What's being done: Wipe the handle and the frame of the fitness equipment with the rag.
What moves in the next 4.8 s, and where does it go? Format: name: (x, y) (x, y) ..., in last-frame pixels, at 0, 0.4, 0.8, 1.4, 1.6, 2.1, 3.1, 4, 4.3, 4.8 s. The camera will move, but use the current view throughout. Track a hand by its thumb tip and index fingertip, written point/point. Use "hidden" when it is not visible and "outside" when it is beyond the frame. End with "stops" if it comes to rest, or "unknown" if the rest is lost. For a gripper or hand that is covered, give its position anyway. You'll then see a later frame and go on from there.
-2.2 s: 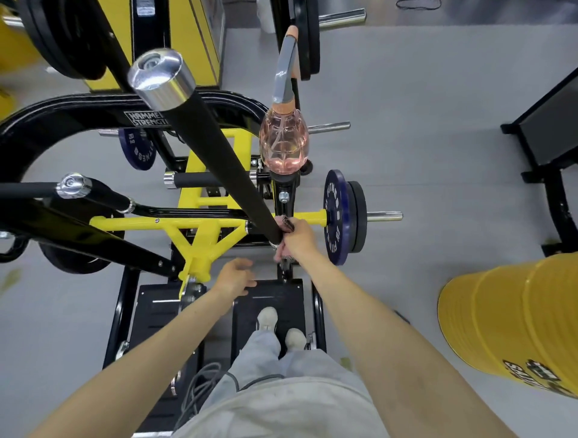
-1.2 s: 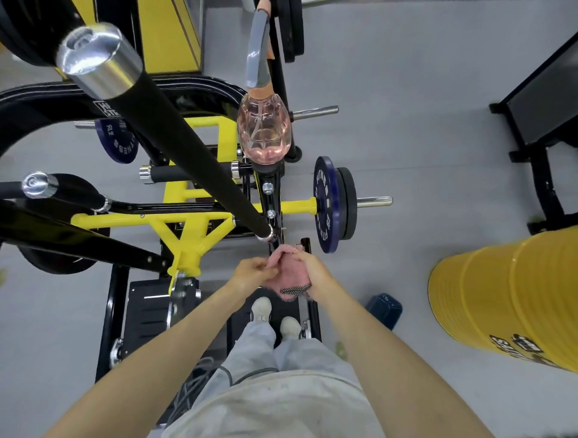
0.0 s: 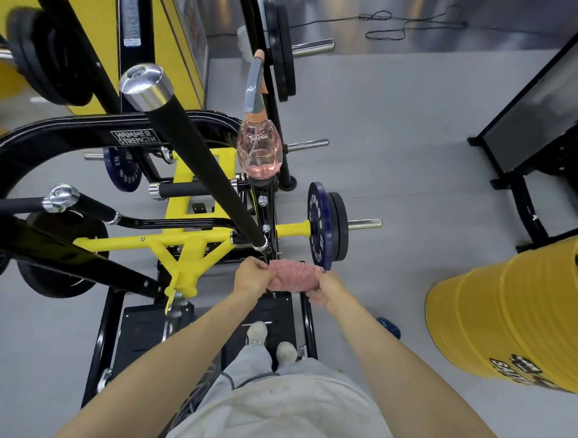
pink rag: (294, 275) (294, 280) (302, 279) (296, 273) (298, 284) (302, 272) (315, 254) (308, 270) (304, 268) (303, 269)
left hand: (273, 272)/(268, 271) (283, 276)/(286, 266) (282, 274)/(295, 263) (285, 268)/(294, 245) (285, 266)/(289, 271) (298, 261)/(297, 254) (302, 243)/(306, 248) (295, 261)/(314, 263) (290, 250)/(307, 250) (290, 256)/(310, 250)
right hand: (313, 270)/(311, 273) (315, 271)/(311, 274) (312, 277)/(309, 279) (315, 265)/(301, 267) (309, 265)/(305, 267) (318, 275)/(307, 257) (338, 244)/(324, 241) (332, 269)/(332, 247) (323, 275)/(317, 259) (322, 254)/(308, 273)

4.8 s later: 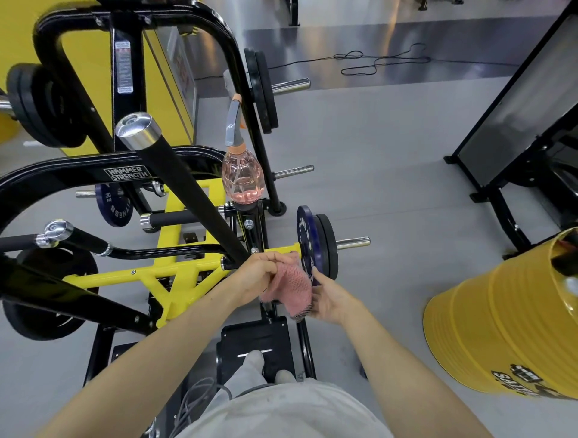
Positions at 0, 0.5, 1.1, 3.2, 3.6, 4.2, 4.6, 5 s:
pink rag: (290, 286) (298, 293) (303, 279) hidden hidden (248, 280) (260, 278) (267, 262)
left hand: (277, 274)/(295, 267) (282, 293)/(291, 273) (277, 270)/(289, 266) unknown
right hand: (308, 270)/(297, 290) (313, 285)/(319, 267) (328, 275)/(324, 270) (267, 278)/(261, 274) (264, 269)/(262, 266) (268, 276)/(266, 275) (274, 278)/(270, 272) (273, 274)/(270, 272)

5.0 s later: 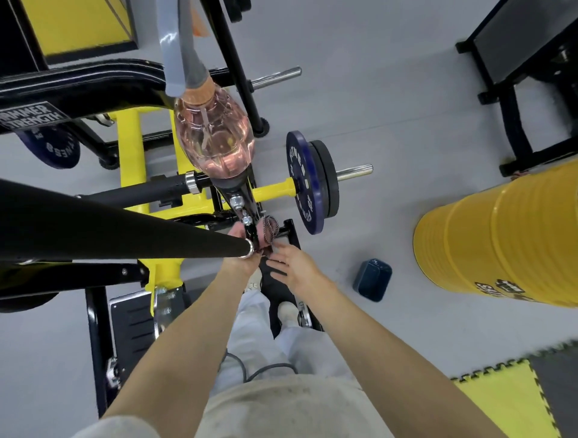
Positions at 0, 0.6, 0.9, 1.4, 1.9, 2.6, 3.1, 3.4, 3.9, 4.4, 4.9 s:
pink rag: (265, 231) (255, 245) (257, 238) (242, 259) (190, 252) (212, 298) (245, 283) (247, 283) (229, 314) (163, 329) (178, 320)
pink spray bottle: (210, 117) (210, 117) (210, 117) (210, 117) (210, 117) (210, 117) (210, 117) (214, 125) (124, 182) (100, 285) (160, 260)
left hand: (254, 225)/(251, 229) (261, 250)/(267, 232) (250, 245)/(262, 234) (223, 248)/(236, 250) (172, 246)/(182, 238) (202, 291)/(213, 285) (172, 153)/(152, 90) (241, 110)/(211, 42) (120, 124)/(101, 119) (102, 256)/(95, 240) (169, 234)/(167, 233)
right hand: (276, 250)/(270, 244) (307, 253)/(300, 250) (284, 254)/(278, 253) (269, 256)/(263, 238) (225, 270)/(241, 248) (205, 283)/(207, 276) (230, 274)/(230, 266) (236, 273)/(234, 265) (211, 303)/(212, 304) (122, 328)/(128, 321) (165, 305)/(161, 310)

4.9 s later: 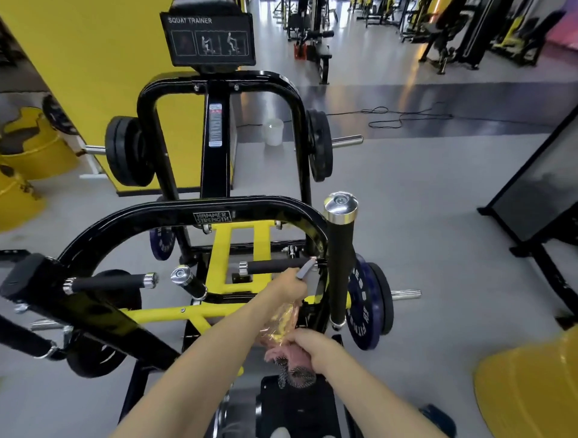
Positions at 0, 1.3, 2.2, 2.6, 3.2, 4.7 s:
pink rag: (293, 362) (279, 346) (284, 313) (287, 316) (291, 315) (256, 252)
pink spray bottle: (283, 313) (243, 331) hidden hidden (343, 231) (343, 231)
left hand: (301, 291)/(302, 289) (256, 301)/(258, 300) unknown
right hand: (284, 348)/(283, 349) (268, 331)/(269, 332) (283, 296)/(277, 290) (291, 298)/(282, 290) (288, 306)/(303, 286) (306, 294)/(315, 256)

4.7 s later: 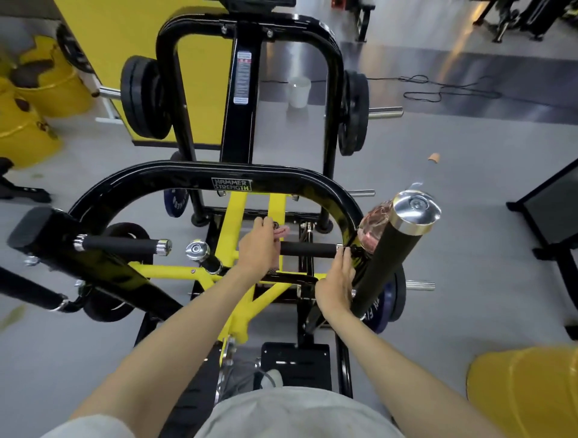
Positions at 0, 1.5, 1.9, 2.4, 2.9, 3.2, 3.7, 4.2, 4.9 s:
pink rag: (278, 232) (275, 247) (268, 245) (259, 242) (262, 259) (278, 269) (316, 264) (338, 267) (354, 243)
left hand: (273, 238)/(270, 231) (300, 234)/(287, 242) (265, 239)/(267, 236) (257, 264)/(260, 250) (255, 249)/(269, 244) (265, 262)/(272, 260) (300, 264)/(303, 257) (330, 263)/(338, 266) (337, 241)/(343, 237)
right hand: (327, 283)/(342, 244) (328, 276)/(341, 244) (331, 279)/(340, 246) (324, 277)/(340, 245) (327, 279)/(340, 244) (329, 281)/(342, 245) (332, 294)/(342, 252) (334, 297)/(343, 268) (330, 290)/(345, 260)

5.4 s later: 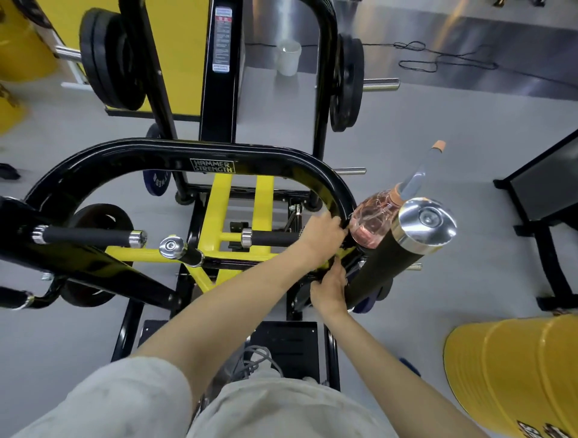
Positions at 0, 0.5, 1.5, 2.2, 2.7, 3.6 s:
pink rag: (339, 239) (334, 244) (317, 267) (249, 261) (241, 257) (261, 231)
left hand: (333, 234)/(340, 224) (319, 271)/(333, 259) (322, 258)/(331, 258) (240, 250)/(249, 248) (231, 248)/(245, 249) (249, 250)/(262, 231)
right hand: (317, 282)/(335, 253) (316, 282)/(341, 254) (320, 294)/(335, 250) (307, 281)/(313, 236) (304, 273)/(303, 230) (306, 271)/(302, 231)

